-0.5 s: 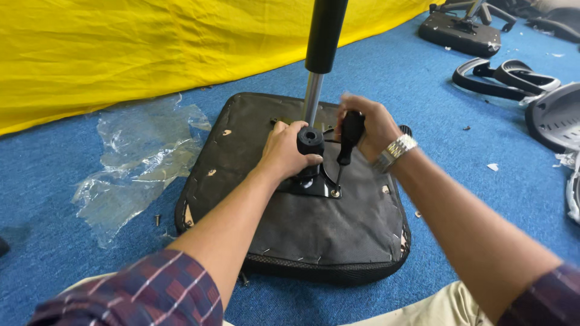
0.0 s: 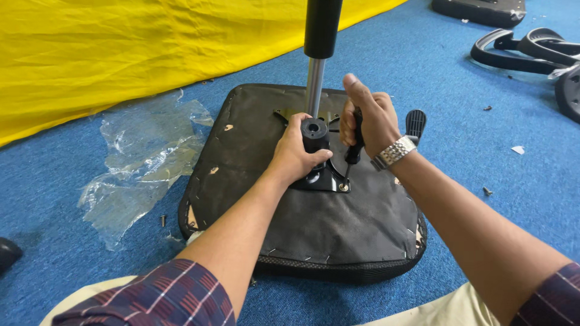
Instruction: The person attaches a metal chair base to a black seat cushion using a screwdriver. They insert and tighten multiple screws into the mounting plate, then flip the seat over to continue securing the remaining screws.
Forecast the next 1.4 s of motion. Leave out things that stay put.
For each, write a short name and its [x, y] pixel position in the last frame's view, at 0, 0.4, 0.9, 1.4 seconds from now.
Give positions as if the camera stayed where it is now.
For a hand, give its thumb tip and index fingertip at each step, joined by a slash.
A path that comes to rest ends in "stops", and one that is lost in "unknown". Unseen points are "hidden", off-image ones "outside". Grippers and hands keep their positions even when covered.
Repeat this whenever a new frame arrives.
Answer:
right hand: [350, 87]/[356, 119] [360, 88]/[353, 118] [357, 82]/[351, 94] [354, 76]/[352, 111]

